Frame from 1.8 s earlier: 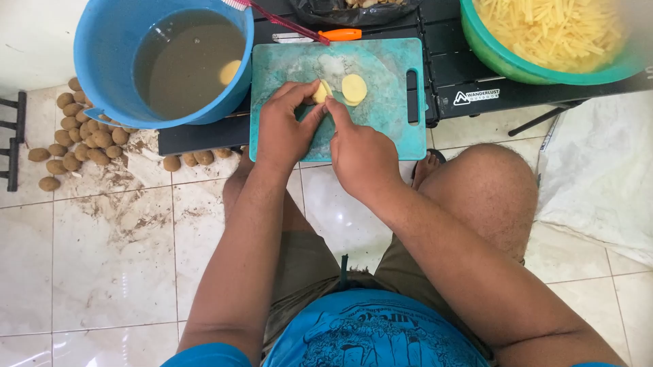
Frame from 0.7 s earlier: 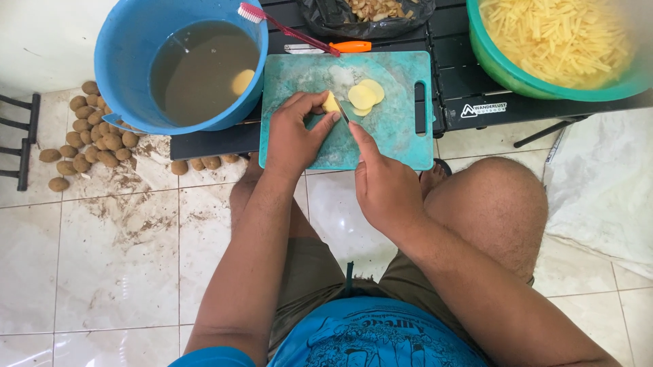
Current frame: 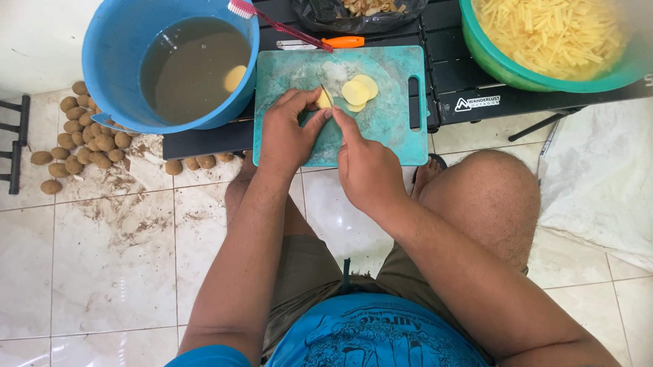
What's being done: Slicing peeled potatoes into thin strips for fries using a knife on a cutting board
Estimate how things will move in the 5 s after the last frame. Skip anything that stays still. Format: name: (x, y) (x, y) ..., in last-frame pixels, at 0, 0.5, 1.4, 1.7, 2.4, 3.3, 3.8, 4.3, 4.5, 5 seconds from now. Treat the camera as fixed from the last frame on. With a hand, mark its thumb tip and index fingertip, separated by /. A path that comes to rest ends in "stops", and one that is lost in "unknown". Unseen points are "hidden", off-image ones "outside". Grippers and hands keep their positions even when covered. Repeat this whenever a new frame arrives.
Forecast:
orange-handled kitchen knife: (331, 102) (331, 106) (329, 100) (332, 106) (339, 118) (339, 111) (339, 110) (334, 106) stops
right hand: (350, 144)/(337, 107) (352, 149)/(339, 116) (347, 139)/(336, 112) (354, 146)/(343, 120) (359, 159)/(348, 130) (363, 156)/(347, 118) (359, 160)/(346, 120) (356, 153)/(344, 114) (353, 148)/(341, 108) (353, 151)/(341, 120)

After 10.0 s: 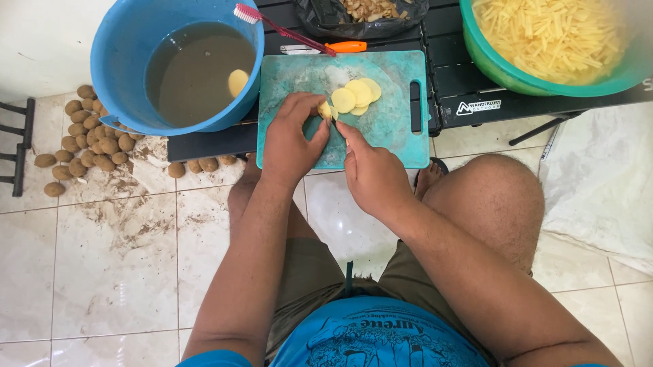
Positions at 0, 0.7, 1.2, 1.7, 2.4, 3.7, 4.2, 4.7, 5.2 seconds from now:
orange-handled kitchen knife: (333, 118) (335, 115) (333, 112) (329, 104) (333, 128) (329, 116) (325, 111) (321, 105) (328, 115)
right hand: (353, 152)/(339, 125) (361, 155)/(344, 121) (354, 150)/(339, 119) (349, 142)/(334, 114) (354, 163)/(342, 140) (354, 158)/(339, 124) (350, 155)/(337, 121) (342, 146)/(330, 114) (350, 155)/(338, 125)

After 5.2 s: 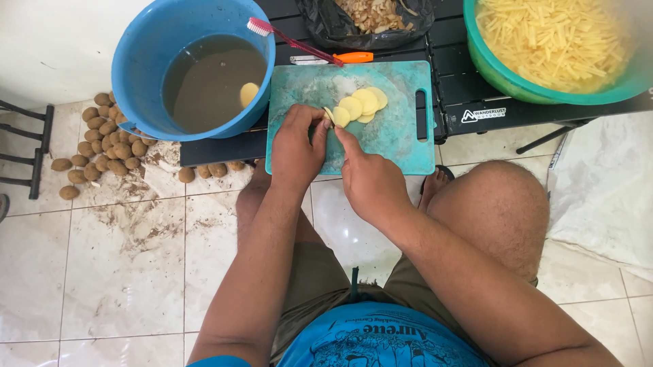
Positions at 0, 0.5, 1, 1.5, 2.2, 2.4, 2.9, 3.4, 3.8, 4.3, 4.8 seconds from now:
orange-handled kitchen knife: (333, 122) (332, 125) (340, 136) (344, 134) (345, 143) (347, 157) (354, 147) (343, 150) (338, 146) (335, 144) (342, 136)
peeled potato piece: (326, 118) (326, 117) (328, 119) (329, 120) (322, 139) (323, 141) (324, 142) (325, 135) stops
left hand: (327, 123)/(323, 119) (325, 121)/(323, 117) (328, 122)/(328, 113) (330, 125)/(328, 115) (321, 151)/(320, 135) (323, 151)/(321, 137) (330, 148)/(318, 138) (330, 139)/(317, 132) (329, 145)/(321, 133) stops
right hand: (354, 161)/(343, 132) (353, 161)/(341, 134) (361, 159)/(343, 138) (365, 154)/(347, 130) (370, 163)/(352, 141) (371, 175)/(350, 153) (372, 177)/(359, 145) (366, 187)/(353, 153) (357, 188)/(348, 152) (348, 190)/(345, 151) (358, 183)/(352, 146)

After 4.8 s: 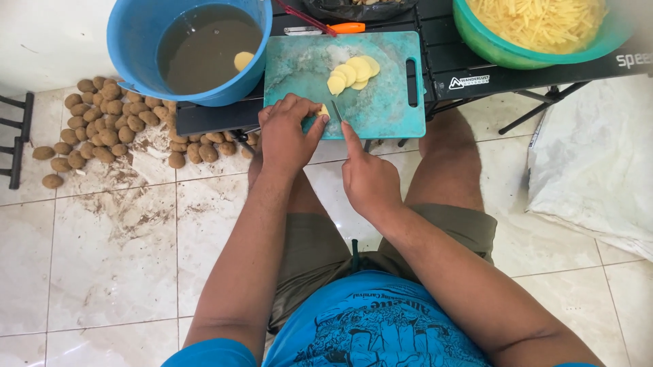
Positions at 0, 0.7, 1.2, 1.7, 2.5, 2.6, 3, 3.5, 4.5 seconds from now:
orange-handled kitchen knife: (338, 114) (328, 110) (333, 114) (325, 111) (336, 110) (333, 114) (328, 114) (325, 106) (322, 105)
right hand: (353, 159)/(347, 123) (342, 151)/(336, 116) (352, 157)/(345, 121) (344, 154)/(336, 118) (357, 150)/(348, 116) (354, 155)/(344, 119) (349, 154)/(339, 121) (348, 146)/(339, 112) (342, 146)/(334, 115)

